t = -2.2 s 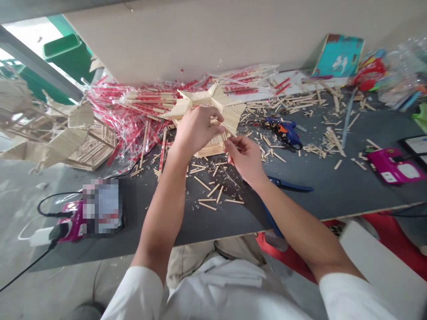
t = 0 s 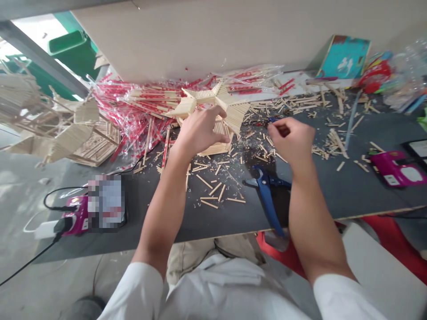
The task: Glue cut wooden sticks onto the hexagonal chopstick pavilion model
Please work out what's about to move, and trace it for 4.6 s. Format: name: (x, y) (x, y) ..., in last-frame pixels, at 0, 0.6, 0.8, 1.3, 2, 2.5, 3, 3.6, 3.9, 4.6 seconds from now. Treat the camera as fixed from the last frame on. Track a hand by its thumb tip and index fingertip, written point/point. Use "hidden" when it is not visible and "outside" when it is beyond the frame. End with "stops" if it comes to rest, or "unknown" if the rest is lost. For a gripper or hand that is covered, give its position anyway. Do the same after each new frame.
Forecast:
short wooden stick: hidden hidden hidden (235, 155) (236, 136) (230, 132) (232, 130) (232, 130) (230, 130) (231, 134)
left hand: (229, 139)/(225, 118) (216, 113)/(212, 101) (203, 99)/(211, 105) (236, 153)/(238, 164) (241, 139)/(245, 149) (236, 136)/(239, 141) (236, 135)/(241, 141) (238, 133)/(245, 137) (237, 135)/(242, 140) (234, 141)/(238, 141)
right hand: (271, 127)/(271, 128) (277, 133)/(297, 132) (278, 135)/(295, 132) (271, 114)/(270, 113) (236, 130)/(234, 125) (230, 134)/(229, 128) (233, 133)/(230, 128) (229, 132)/(230, 128) (223, 132)/(228, 127) (225, 132)/(229, 127)

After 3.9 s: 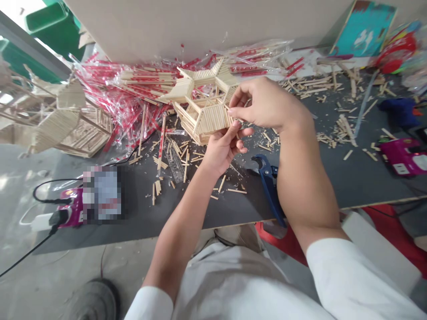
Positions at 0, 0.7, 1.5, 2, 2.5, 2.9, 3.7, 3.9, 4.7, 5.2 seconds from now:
short wooden stick: (232, 116) (232, 119) (230, 116) (226, 150) (214, 162) (214, 160) (212, 162) (212, 161) (214, 157) (211, 157)
left hand: (239, 121)/(244, 127) (235, 128)/(240, 128) (234, 128)/(239, 128) (223, 158)/(228, 162) (212, 164)/(217, 170) (211, 162)/(219, 166) (208, 163)/(215, 172) (207, 161)/(212, 169) (207, 163)/(214, 156) (211, 162)/(210, 156)
right hand: (223, 117)/(229, 112) (225, 117)/(231, 112) (226, 115)/(230, 112) (247, 145)/(248, 141) (213, 162)/(219, 162) (215, 161)/(219, 160) (219, 161)/(217, 165) (215, 166)/(213, 170) (220, 158)/(221, 159) (220, 158)/(220, 157)

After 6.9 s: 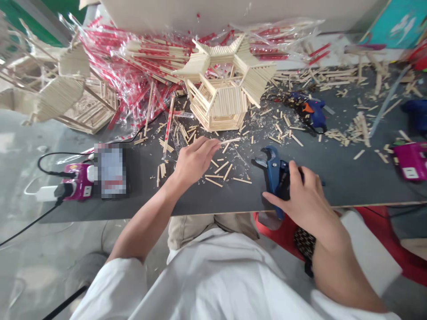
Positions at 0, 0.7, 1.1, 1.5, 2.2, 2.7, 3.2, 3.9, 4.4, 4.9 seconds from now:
blue-handled cutter: (278, 173) (245, 166) (240, 161) (240, 161) (235, 161) stops
right hand: (266, 190)/(293, 162) (241, 178)/(238, 176) (236, 173)/(234, 173) (235, 175)/(232, 170) (234, 177)/(232, 170) (233, 178)/(232, 172) (232, 178)/(231, 172) (234, 177)/(230, 169) (233, 176)/(235, 182) (232, 174)/(237, 180)

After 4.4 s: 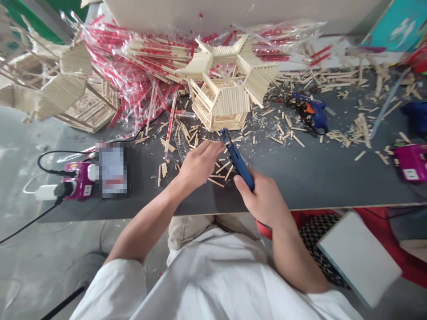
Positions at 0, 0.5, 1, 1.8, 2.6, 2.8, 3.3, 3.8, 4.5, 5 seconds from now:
short wooden stick: (229, 143) (226, 145) (228, 148) (238, 157) (249, 90) (255, 45) (254, 95) (267, 104) hidden hidden
blue-handled cutter: (238, 159) (237, 159) (239, 158) (284, 158) (253, 163) stops
left hand: (221, 150)/(224, 148) (220, 149)/(224, 145) (222, 152)/(226, 145) (231, 163)/(229, 161) (240, 106)/(238, 117) (255, 64)/(248, 76) (250, 104)/(246, 108) (266, 108)/(268, 106) (235, 84)/(230, 64) (228, 97)/(229, 82)
right hand: (235, 176)/(237, 181) (234, 174)/(238, 180) (237, 174)/(241, 179) (284, 171)/(296, 157) (257, 176)/(263, 150) (255, 177)/(260, 149) (256, 103)/(254, 107) (271, 112)/(268, 116) (315, 113)/(323, 114) unknown

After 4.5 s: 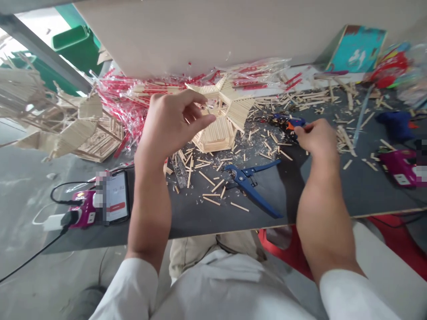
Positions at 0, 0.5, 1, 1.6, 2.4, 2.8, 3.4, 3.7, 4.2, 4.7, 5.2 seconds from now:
blue hot glue gun with orange trigger: (291, 125) hidden hidden (282, 78) (259, 93) (261, 95) (262, 93) (262, 92) (264, 89) (264, 86) (265, 83)
left hand: (214, 120)/(210, 106) (214, 128)/(213, 115) (217, 128)/(213, 117) (218, 127)/(214, 115) (212, 124)/(209, 112) (210, 124)/(206, 112) (211, 126)/(208, 114) stops

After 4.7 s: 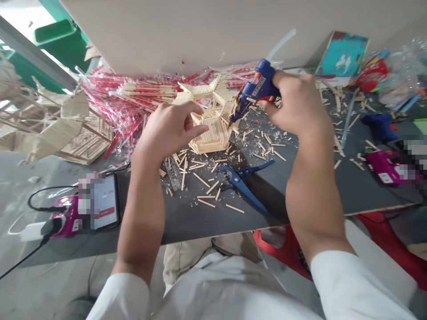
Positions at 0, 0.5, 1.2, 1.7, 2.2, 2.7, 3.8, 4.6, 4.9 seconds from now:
short wooden stick: hidden hidden hidden hidden hidden hidden (218, 116) (215, 121) (219, 106)
blue hot glue gun with orange trigger: (257, 86) (257, 84) (261, 83) (279, 74) (291, 106) (299, 130) stops
left hand: (204, 128)/(202, 116) (204, 129)/(203, 117) (205, 129)/(203, 118) (208, 130)/(206, 117) (208, 130)/(208, 117) (224, 134)/(218, 123) (221, 127)/(213, 111) (216, 123)/(214, 115) (215, 109)/(213, 107)
right hand: (262, 104)/(256, 94) (262, 102)/(254, 88) (256, 104)/(257, 80) (261, 102)/(273, 63) unknown

